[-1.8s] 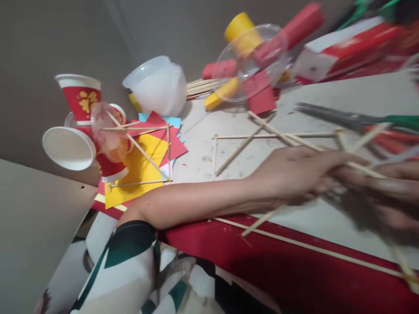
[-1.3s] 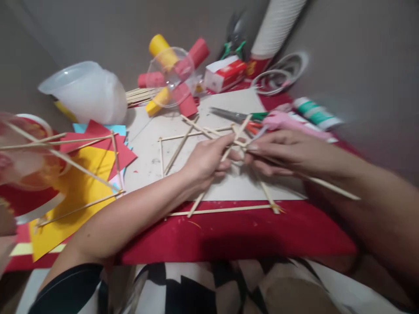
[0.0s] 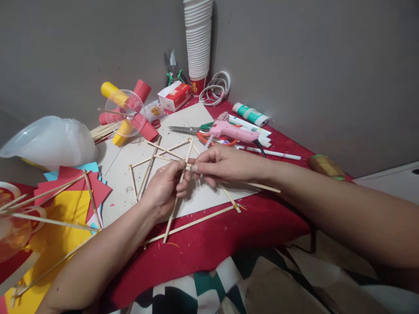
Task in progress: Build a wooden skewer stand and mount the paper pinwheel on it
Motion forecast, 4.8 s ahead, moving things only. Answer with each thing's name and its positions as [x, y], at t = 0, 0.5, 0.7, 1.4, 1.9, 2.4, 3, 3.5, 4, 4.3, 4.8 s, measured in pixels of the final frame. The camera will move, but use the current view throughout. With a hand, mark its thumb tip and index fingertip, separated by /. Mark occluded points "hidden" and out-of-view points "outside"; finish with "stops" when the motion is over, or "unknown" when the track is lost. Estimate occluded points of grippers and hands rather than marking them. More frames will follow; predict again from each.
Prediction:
pink hot glue gun: [232, 131] [232, 131] [220, 130] [280, 53] [215, 147] [213, 153] [211, 156] stops
crossed pair of wooden skewers: [186, 166] [175, 157] [169, 155] [175, 162] [179, 162] [179, 163] stops
left hand: [189, 162]/[194, 166] [176, 155]/[183, 155] [170, 154]/[178, 153] [175, 159]/[177, 161] [179, 160]/[179, 162] [176, 160]/[182, 167] [176, 161]/[183, 158] [175, 161]/[182, 158] [174, 161]/[180, 159] stops
right hand: [184, 173]/[204, 184] [211, 130]/[217, 137] [221, 132]/[224, 122] [236, 90]/[236, 91] [198, 161]/[184, 152] [197, 165]/[186, 157] [199, 171]/[185, 159] [202, 171]/[188, 161] [201, 170]/[185, 160] stops

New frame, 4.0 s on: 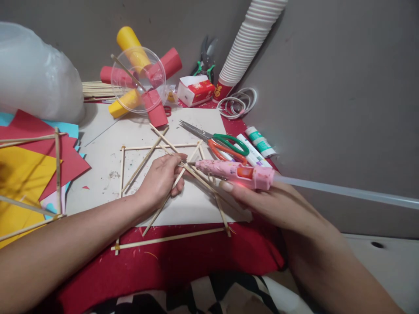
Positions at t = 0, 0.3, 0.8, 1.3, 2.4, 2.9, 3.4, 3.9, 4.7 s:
pink hot glue gun: [238, 174] [238, 174] [238, 174] [242, 175] [262, 142] [249, 153] [256, 158] stops
left hand: [181, 160]/[188, 160] [180, 161]/[185, 163] [180, 160]/[185, 160] [180, 159]/[184, 159] [178, 158]/[184, 156] [179, 158]/[184, 156] [181, 154]/[185, 156] [186, 175]/[186, 153] [186, 173]/[186, 159]
right hand: [218, 183]/[200, 164] [218, 184]/[199, 164] [216, 182]/[199, 167] [219, 184]/[200, 164] [251, 152]/[257, 154] [248, 159]/[248, 154] [207, 181]/[204, 175] [215, 181]/[207, 184] [214, 183]/[207, 188]

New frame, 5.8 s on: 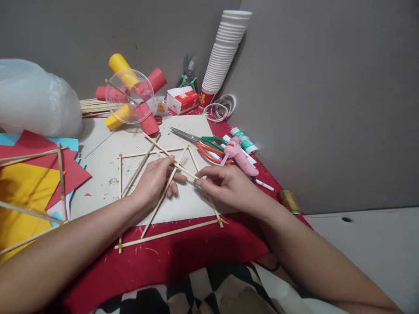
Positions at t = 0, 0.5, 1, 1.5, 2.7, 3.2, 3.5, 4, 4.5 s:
crossed pair of wooden skewers: [177, 165] [178, 166] [188, 176] [187, 175] [196, 167] [195, 163] [192, 162] [193, 162] [191, 159]
left hand: [174, 158]/[177, 166] [174, 161]/[176, 167] [188, 167]/[189, 180] [188, 166]/[186, 181] [190, 178]/[198, 189] [188, 176]/[194, 186] [188, 170]/[190, 183] [193, 169]/[192, 185] [193, 168]/[192, 181]
right hand: [196, 182]/[195, 187] [194, 182]/[194, 188] [195, 166]/[196, 178] [186, 192]/[202, 194] [195, 177]/[208, 186] [196, 172]/[205, 183] [193, 181]/[200, 182] [198, 178]/[205, 188] [196, 172]/[207, 188]

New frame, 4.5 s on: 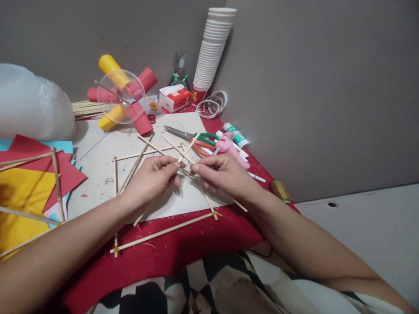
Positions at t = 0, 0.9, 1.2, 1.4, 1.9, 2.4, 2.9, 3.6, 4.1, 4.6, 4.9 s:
crossed pair of wooden skewers: [183, 155] [186, 152] [177, 170] [172, 178] [166, 189] [159, 181] [167, 182] [174, 174] [168, 165] [156, 158] [164, 158]
rectangular wooden skewer frame: [158, 190] [158, 190] [158, 190] [158, 190] [158, 190] [158, 190] [158, 190] [161, 186] [162, 179] [160, 174] [160, 173]
left hand: [185, 164]/[185, 177] [194, 171]/[186, 171] [183, 187]/[176, 183] [176, 199]/[173, 193] [166, 219]/[166, 210] [145, 248]/[141, 215] [134, 251]/[136, 229] [134, 237]/[132, 239] [134, 220]/[131, 218] [133, 216]/[130, 214] [135, 214]/[132, 210]
right hand: [188, 168]/[200, 182] [197, 192]/[210, 198] [198, 201]/[205, 208] [194, 208]/[202, 213] [196, 215]/[203, 220] [197, 214]/[198, 216] [200, 216]/[199, 218] [200, 213]/[200, 216] [202, 206]/[207, 211] [196, 203]/[202, 208] [196, 199]/[203, 202]

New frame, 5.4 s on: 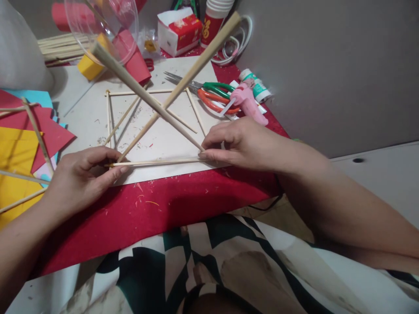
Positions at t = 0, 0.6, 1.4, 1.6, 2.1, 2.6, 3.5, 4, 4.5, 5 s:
crossed pair of wooden skewers: [161, 111] [168, 143] [179, 107] [176, 110] [163, 107] [165, 115] [153, 115] [158, 119] [161, 117] [162, 122]
rectangular wooden skewer frame: [155, 126] [157, 128] [161, 133] stops
left hand: [128, 166]/[123, 165] [128, 171]/[125, 168] [118, 178]/[128, 172] [119, 177]/[129, 166] [125, 174]/[127, 179] [126, 177]/[126, 182] [144, 175]/[132, 141] [193, 141]/[180, 144] [187, 134]/[181, 141] [190, 140]/[186, 143]
right hand: [200, 155]/[205, 160] [205, 157]/[208, 164] [206, 156]/[205, 159] [206, 156]/[205, 159] [203, 154]/[203, 158] [207, 155]/[207, 159] [210, 156]/[208, 162] [210, 156]/[208, 163] [246, 112]/[248, 102] [242, 107]/[248, 95]

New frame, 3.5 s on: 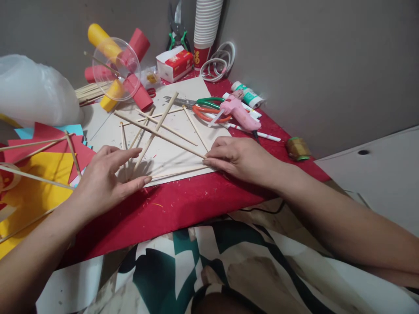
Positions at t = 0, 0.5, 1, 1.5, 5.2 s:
crossed pair of wooden skewers: [155, 133] [157, 135] [157, 135] [157, 138] [173, 143]
left hand: [149, 179]/[140, 154] [179, 149]/[174, 153] [176, 145]/[174, 150] [178, 149]/[178, 152] [179, 156]/[176, 161]
right hand: [205, 161]/[207, 167] [206, 161]/[207, 168] [234, 121]/[237, 112] [233, 116]/[239, 105] unknown

